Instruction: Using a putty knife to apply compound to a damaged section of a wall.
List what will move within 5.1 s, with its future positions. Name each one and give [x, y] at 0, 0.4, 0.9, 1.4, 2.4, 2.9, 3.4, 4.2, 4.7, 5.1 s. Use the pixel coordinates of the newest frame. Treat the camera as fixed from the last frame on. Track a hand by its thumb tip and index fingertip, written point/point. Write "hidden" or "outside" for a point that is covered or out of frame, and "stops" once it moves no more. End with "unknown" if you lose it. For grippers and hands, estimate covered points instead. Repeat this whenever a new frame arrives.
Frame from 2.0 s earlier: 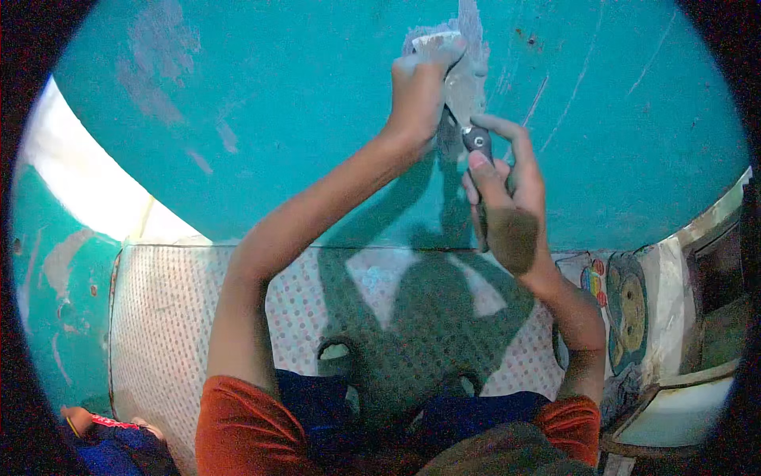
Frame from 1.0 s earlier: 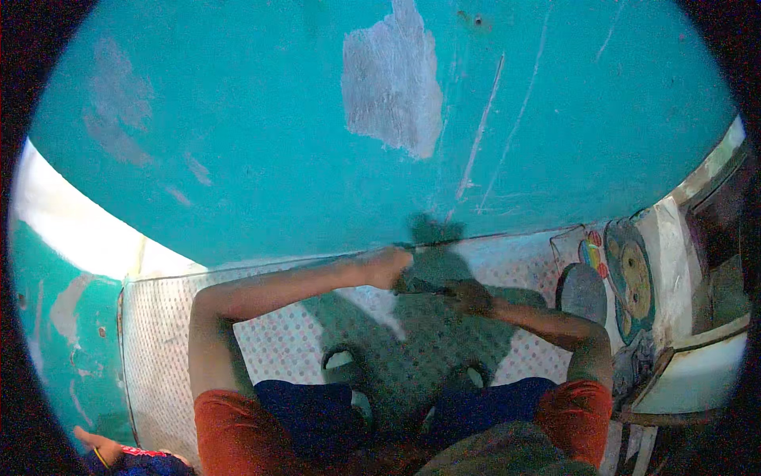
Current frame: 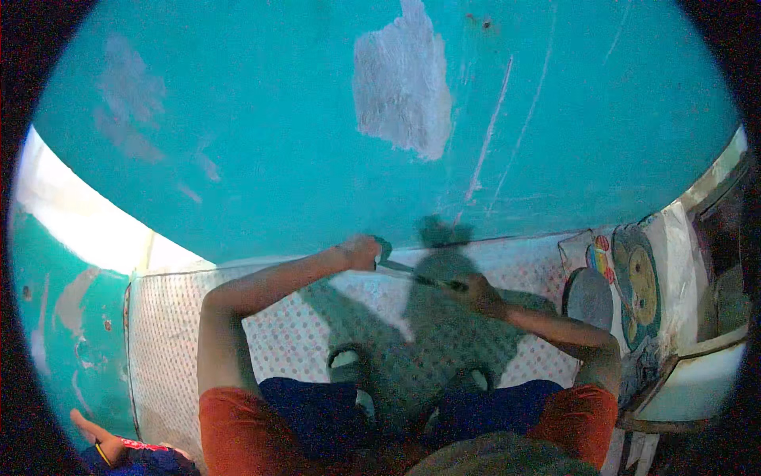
putty knife with black handle: [419, 277] [442, 255] [474, 276] [481, 282] [464, 296] [457, 284] [430, 269] [420, 163] [445, 171] [447, 167]
left hand: [367, 267]/[370, 258] [352, 265]/[356, 259] [343, 266]/[349, 258] [356, 266]/[362, 261] [345, 271]/[351, 265] [361, 265]/[366, 263] [355, 275]/[364, 272] [424, 142]/[447, 147] [445, 109]/[465, 122] [454, 104]/[471, 120]
right hand: [447, 299]/[450, 287] [440, 267]/[443, 255] [474, 288]/[478, 283] [478, 296]/[481, 292] [464, 305]/[466, 296] [454, 290]/[463, 283] [428, 285]/[435, 272] [432, 237]/[433, 224] [456, 206]/[452, 232] [452, 208]/[450, 231]

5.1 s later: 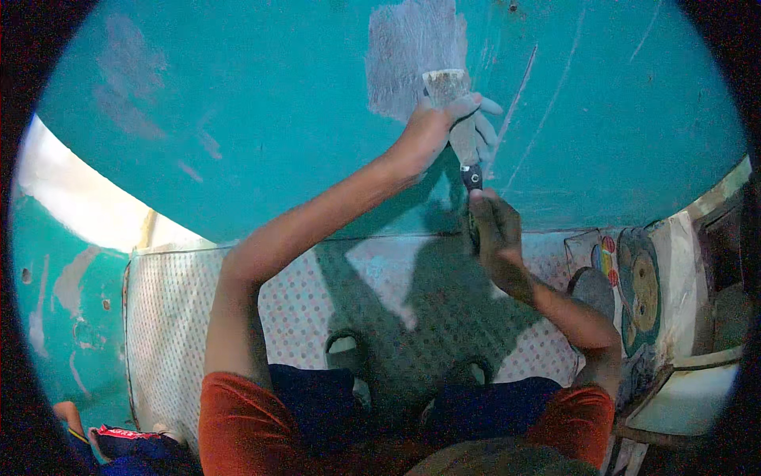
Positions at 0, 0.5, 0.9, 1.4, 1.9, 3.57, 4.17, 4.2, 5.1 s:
putty knife with black handle: [468, 159] [468, 165] [478, 144] [468, 169] [476, 146] [392, 156] [407, 163] [409, 162] [454, 144]
left hand: [480, 96]/[495, 113] [476, 101]/[492, 119] [488, 83]/[503, 101] [484, 112]/[494, 126] [485, 82]/[496, 96] [436, 110]/[433, 113] [446, 113]/[442, 115] [448, 115]/[444, 115] [469, 64]/[483, 94]
right hand: [470, 201]/[466, 224] [474, 196]/[465, 222] [485, 174]/[478, 204] [467, 207]/[466, 226] [482, 173]/[478, 204] [483, 222]/[489, 198] [514, 202]/[510, 195] [515, 203]/[511, 195] [562, 180]/[526, 231]

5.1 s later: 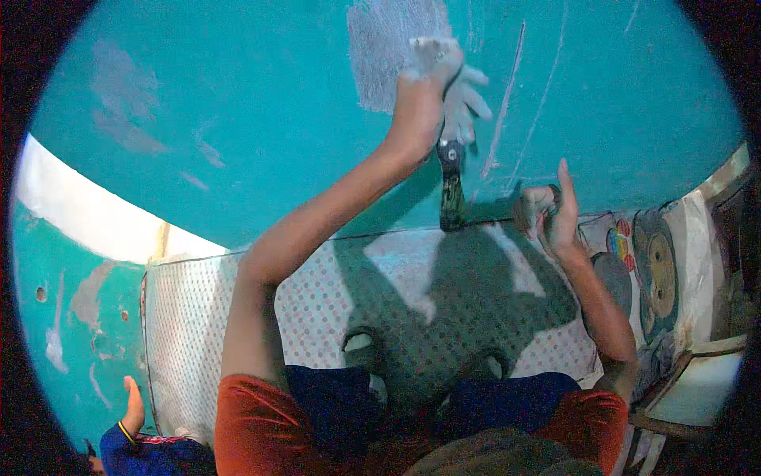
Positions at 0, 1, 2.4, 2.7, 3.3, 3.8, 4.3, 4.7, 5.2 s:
putty knife with black handle: [449, 134] [449, 144] [452, 147] [477, 143] [478, 156] [476, 146] [481, 127] [482, 141] [481, 133]
left hand: [456, 50]/[476, 81] [461, 63]/[480, 96] [465, 64]/[487, 98] [468, 57]/[499, 83] [467, 69]/[488, 98] [459, 58]/[483, 87] [465, 41]/[489, 70] [468, 51]/[489, 80] [470, 42]/[489, 62]
right hand: [567, 166]/[533, 220] [589, 157]/[525, 141] [555, 160]/[512, 150] [493, 173]/[478, 171] [495, 174]/[478, 197] [491, 170]/[478, 193] [502, 147]/[488, 178] [496, 161]/[485, 187] [497, 154]/[483, 174]

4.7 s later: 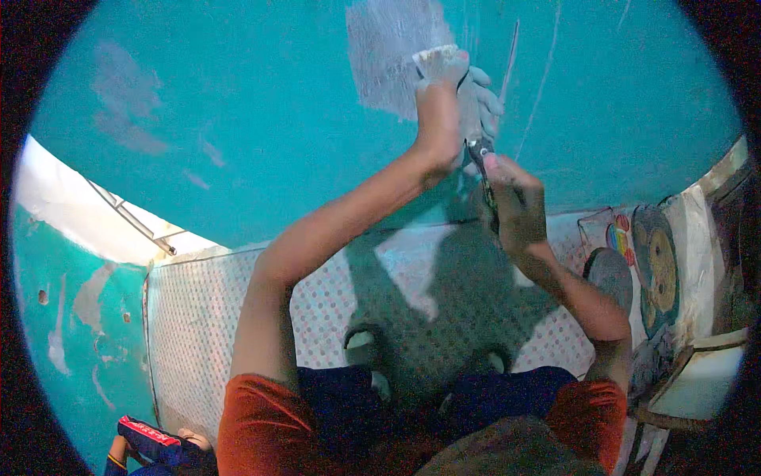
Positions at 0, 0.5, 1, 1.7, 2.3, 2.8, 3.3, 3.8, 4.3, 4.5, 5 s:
putty knife with black handle: [474, 136] [474, 127] [474, 113] [471, 148] [508, 277] [517, 272] [523, 274] [523, 264] [521, 266] [524, 266] [517, 270]
left hand: [459, 51]/[481, 78] [460, 42]/[479, 61] [452, 31]/[477, 54] [475, 81]/[488, 103] [384, 220]/[388, 213] [364, 238]/[377, 233] [371, 243]/[381, 234] [361, 238]/[374, 235] [360, 238]/[372, 234] [365, 240]/[378, 236] [366, 238]/[379, 234]
right hand: [489, 153]/[479, 179] [489, 146]/[478, 166] [493, 137]/[483, 167] [475, 170]/[466, 188] [512, 273]/[514, 263] [512, 277]/[515, 270] [522, 281]/[524, 277] [521, 269]/[525, 265] [520, 274]/[524, 269] [524, 274]/[527, 267] [517, 277]/[520, 275]

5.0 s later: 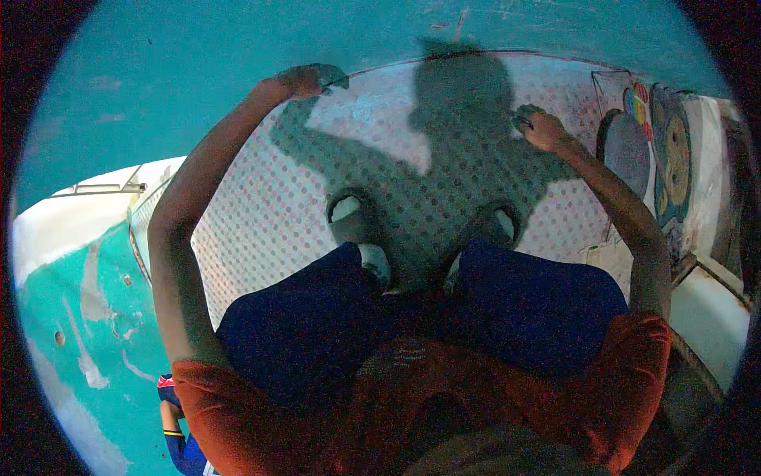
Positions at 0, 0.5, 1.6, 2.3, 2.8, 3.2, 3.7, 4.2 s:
putty knife with black handle: [520, 118] [527, 118] [512, 134] [509, 109] [492, 93] [432, 169] [429, 133] [445, 105]
left hand: [330, 91]/[345, 83] [335, 90]/[345, 81] [349, 105]/[363, 94] [422, 2]/outside unknown
right hand: [519, 126]/[522, 124] [530, 124]/[531, 120] [524, 145]/[527, 133] [515, 122]/[511, 102] [505, 104]/[510, 98] [420, 169]/[421, 158] [406, 140]/[418, 135] [462, 109]/[464, 101]

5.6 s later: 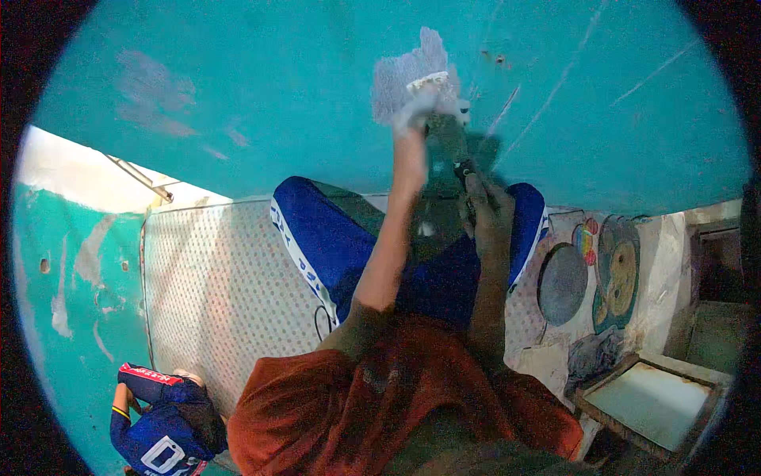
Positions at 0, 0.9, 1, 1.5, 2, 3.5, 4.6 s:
putty knife with black handle: [455, 149] [454, 144] [449, 148] [449, 145] [443, 158] [439, 155] [442, 150]
left hand: [418, 91]/[440, 95] [447, 66]/[464, 83] [449, 85]/[459, 95] [447, 74]/[466, 94] [444, 85]/[461, 99] [441, 79]/[458, 103] [451, 95]/[460, 103]
right hand: [470, 175]/[460, 184] [458, 174]/[452, 174] [456, 164]/[449, 169] [452, 179]/[452, 180] [439, 189]/[440, 193] [443, 185]/[434, 189] [447, 178]/[437, 188]

